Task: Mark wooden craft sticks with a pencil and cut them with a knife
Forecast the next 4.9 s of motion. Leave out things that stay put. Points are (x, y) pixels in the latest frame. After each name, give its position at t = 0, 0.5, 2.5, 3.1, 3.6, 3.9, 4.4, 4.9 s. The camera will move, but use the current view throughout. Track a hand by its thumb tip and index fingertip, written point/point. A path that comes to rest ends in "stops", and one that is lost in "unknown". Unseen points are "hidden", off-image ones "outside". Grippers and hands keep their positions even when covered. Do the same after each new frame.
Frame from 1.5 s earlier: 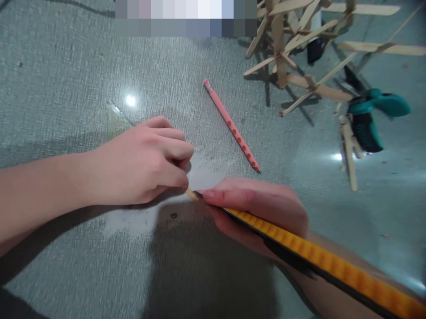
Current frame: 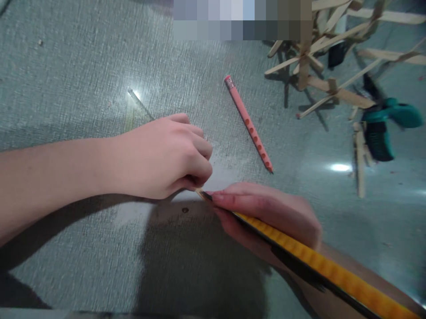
yellow and black utility knife: (306, 259) (283, 272) (237, 285) (238, 294) (332, 293) (359, 273) (354, 259) (353, 259)
wooden craft stick: (198, 191) hidden hidden hidden (206, 199) (204, 196) (208, 199) (208, 207)
right hand: (219, 207)/(210, 207) (210, 206)/(209, 231) (213, 222)/(201, 218) (209, 241)/(198, 237) (241, 220)/(235, 224) (235, 209)/(234, 213) (238, 208)/(234, 215) (244, 210)/(241, 217)

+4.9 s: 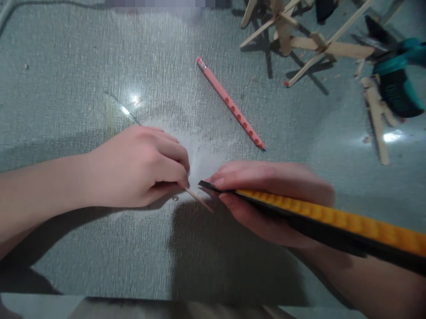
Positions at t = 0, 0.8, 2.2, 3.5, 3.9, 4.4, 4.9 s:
yellow and black utility knife: (323, 223) (306, 227) (288, 252) (291, 167) (288, 166) stops
wooden craft stick: (192, 193) (187, 195) hidden (253, 215) (260, 221) (259, 226) (258, 231)
left hand: (187, 177)/(184, 193) (180, 177)/(181, 200) (187, 188)/(169, 197) (203, 205)/(203, 220) (201, 204)/(202, 222) (200, 209)/(203, 222) (199, 209)/(202, 226)
right hand: (222, 190)/(217, 197) (202, 202)/(200, 205) (198, 206)/(194, 211) (260, 168)/(247, 174) (260, 170)/(247, 176) (261, 171)/(247, 176) (265, 174)/(247, 181)

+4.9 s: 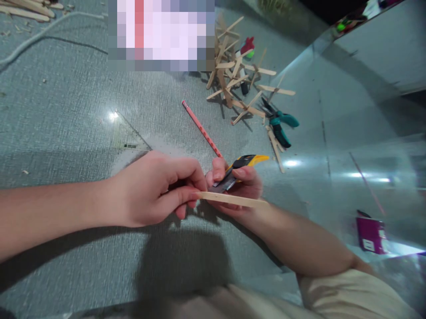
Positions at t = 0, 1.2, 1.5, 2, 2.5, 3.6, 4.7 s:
yellow and black utility knife: (238, 166) (253, 161) (261, 161) (261, 160) (261, 159) (271, 157) (247, 211)
wooden craft stick: (228, 198) (215, 182) (211, 186) (210, 182) (205, 177) (191, 172) (178, 178)
left hand: (193, 193)/(197, 203) (188, 181)/(192, 183) (183, 194)/(186, 197) (181, 191)/(187, 189) (188, 181)/(194, 175) (178, 169)/(182, 167) (174, 169)/(175, 175)
right hand: (228, 171)/(219, 178) (263, 160)/(249, 175) (272, 169)/(252, 185) (270, 169)/(249, 182) (267, 168)/(243, 178) (260, 167)/(222, 161) (200, 191)/(191, 186)

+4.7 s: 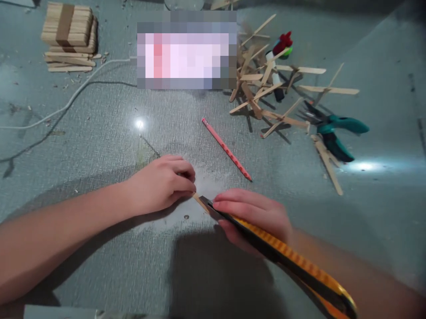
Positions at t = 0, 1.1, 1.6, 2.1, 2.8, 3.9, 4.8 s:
yellow and black utility knife: (280, 254) (246, 259) (227, 272) (232, 264) (251, 279) (285, 259) (306, 248)
wooden craft stick: (198, 199) (199, 198) (197, 198) (198, 198) (198, 202) (193, 210) (188, 212)
left hand: (194, 190)/(196, 196) (192, 188)/(192, 195) (187, 185)/(190, 193) (187, 185)/(190, 193) (187, 183)/(188, 197) (188, 201)/(188, 207) (194, 195)/(194, 193)
right hand: (222, 217)/(212, 213) (213, 218)/(197, 216) (202, 224)/(189, 222) (206, 221)/(190, 220) (222, 230)/(211, 225) (227, 218)/(220, 213) (257, 221)/(250, 207)

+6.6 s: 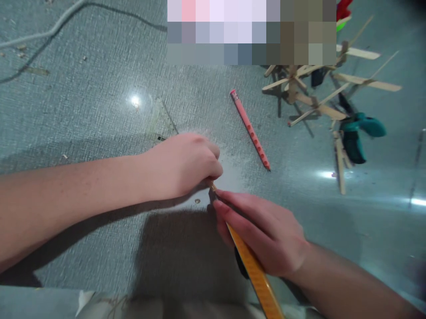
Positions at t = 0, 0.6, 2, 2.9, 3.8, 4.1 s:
yellow and black utility knife: (252, 267) (245, 269) (246, 277) (259, 267) stops
wooden craft stick: (213, 187) (212, 186) (213, 186) (228, 181) (239, 179) (240, 180)
left hand: (209, 178)/(201, 186) (203, 174)/(199, 185) (212, 181)/(203, 186) (221, 182)/(211, 194) (224, 187)/(215, 199) (222, 187)/(214, 200)

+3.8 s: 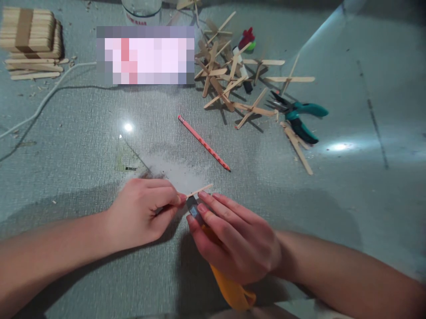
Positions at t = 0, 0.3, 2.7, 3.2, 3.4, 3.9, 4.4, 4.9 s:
yellow and black utility knife: (220, 264) (220, 264) hidden (272, 260) (272, 260) (273, 259) (287, 235) (264, 214)
wooden craft stick: (193, 192) (194, 192) (180, 178) (189, 188) (187, 187) (188, 188) (183, 190) (184, 193)
left hand: (180, 202)/(178, 213) (179, 202)/(176, 214) (163, 196)/(165, 197) (165, 207)/(171, 205) (162, 207)/(176, 204) (163, 205)/(172, 201) (176, 189)/(178, 193) (178, 186)/(179, 192)

